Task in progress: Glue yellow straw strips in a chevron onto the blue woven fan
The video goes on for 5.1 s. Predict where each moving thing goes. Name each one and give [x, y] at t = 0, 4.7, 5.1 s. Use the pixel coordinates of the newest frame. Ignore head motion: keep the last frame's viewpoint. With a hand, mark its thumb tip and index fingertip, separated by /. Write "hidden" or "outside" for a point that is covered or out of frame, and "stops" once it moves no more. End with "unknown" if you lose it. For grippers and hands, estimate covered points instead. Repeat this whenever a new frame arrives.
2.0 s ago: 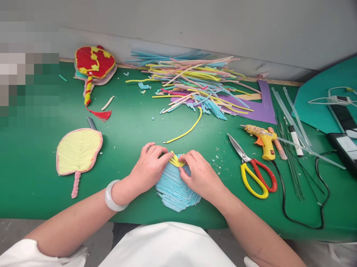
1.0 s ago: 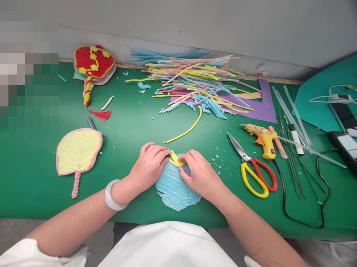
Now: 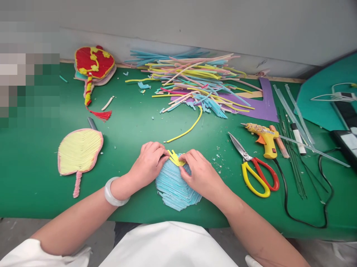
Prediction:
yellow hot glue gun: [266, 136] [263, 134] [281, 130]
V-shaped yellow strip: [179, 165] [179, 174] [179, 167]
left hand: [167, 155]/[168, 157] [156, 201]/[161, 211] [164, 161]/[168, 159]
right hand: [183, 166]/[180, 164] [259, 140]/[268, 144] [274, 131]/[275, 140]

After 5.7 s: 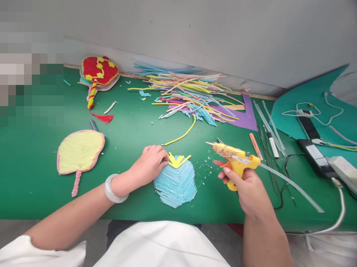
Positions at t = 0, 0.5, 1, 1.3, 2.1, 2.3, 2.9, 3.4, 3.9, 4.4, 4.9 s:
yellow hot glue gun: [237, 159] [213, 173] [189, 178] [186, 180] [184, 180] [184, 180] [184, 181] [185, 182] [188, 185] [189, 187] [192, 190]
V-shaped yellow strip: [177, 167] [177, 173] stops
left hand: [165, 161]/[166, 163] [165, 166]/[165, 169] [165, 152]/[165, 151] [167, 154]/[166, 155] stops
right hand: [224, 167]/[222, 164] [202, 177]/[200, 174] [187, 183]/[186, 176] [186, 184]/[184, 177] [186, 183]/[182, 178] [186, 183]/[182, 178] [187, 184]/[183, 180] [188, 185]/[184, 181] [188, 187]/[186, 183] [191, 189]/[187, 185] [192, 192]/[190, 187]

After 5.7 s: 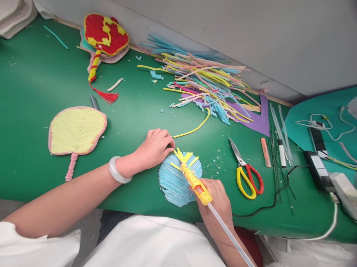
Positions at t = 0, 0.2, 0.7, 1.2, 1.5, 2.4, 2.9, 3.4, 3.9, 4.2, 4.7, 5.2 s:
yellow hot glue gun: [197, 185] [198, 186] [201, 190] [205, 191] [210, 186] [212, 180] [213, 177] [214, 174] [215, 173] [216, 172] [247, 163] [262, 142]
right hand: [199, 188]/[195, 184] [200, 189]/[196, 185] [201, 191]/[198, 188] [201, 194]/[203, 190] [203, 189]/[205, 189] [205, 183]/[206, 185] [206, 180]/[206, 182] [207, 178]/[206, 179] [207, 176]/[207, 177] [207, 175]/[207, 176] [233, 163]/[233, 164] [266, 136]/[259, 151]

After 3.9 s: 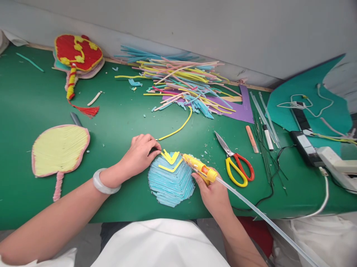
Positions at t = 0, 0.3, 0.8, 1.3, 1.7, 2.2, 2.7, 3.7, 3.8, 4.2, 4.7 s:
yellow hot glue gun: [201, 168] [202, 168] [229, 154] [244, 131] [241, 132] stops
left hand: [160, 151]/[159, 151] [160, 151]/[159, 151] [159, 151]/[159, 152] [159, 151]/[159, 152] [160, 151]/[159, 151] [159, 153]/[159, 152] [159, 166]/[159, 167] [162, 158]/[160, 160] stops
right hand: [195, 173]/[197, 174] [195, 172]/[197, 172] [217, 156]/[219, 156] [247, 124]/[244, 140] [206, 159]/[204, 159] [179, 170]/[175, 169] [188, 157]/[185, 156] [189, 151]/[189, 155] [189, 151]/[188, 155] [188, 150]/[187, 154] [185, 153]/[182, 151]

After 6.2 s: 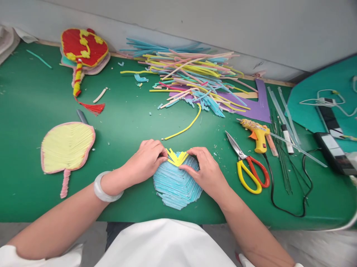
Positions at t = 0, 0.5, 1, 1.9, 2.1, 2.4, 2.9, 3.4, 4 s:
right hand: [180, 166]/[185, 154] [180, 166]/[185, 154] [180, 166]/[184, 155] [178, 167]/[178, 159] [176, 167]/[177, 158] [177, 165]/[177, 158] [177, 166]/[184, 153] [180, 164]/[189, 149] [176, 166]/[186, 152]

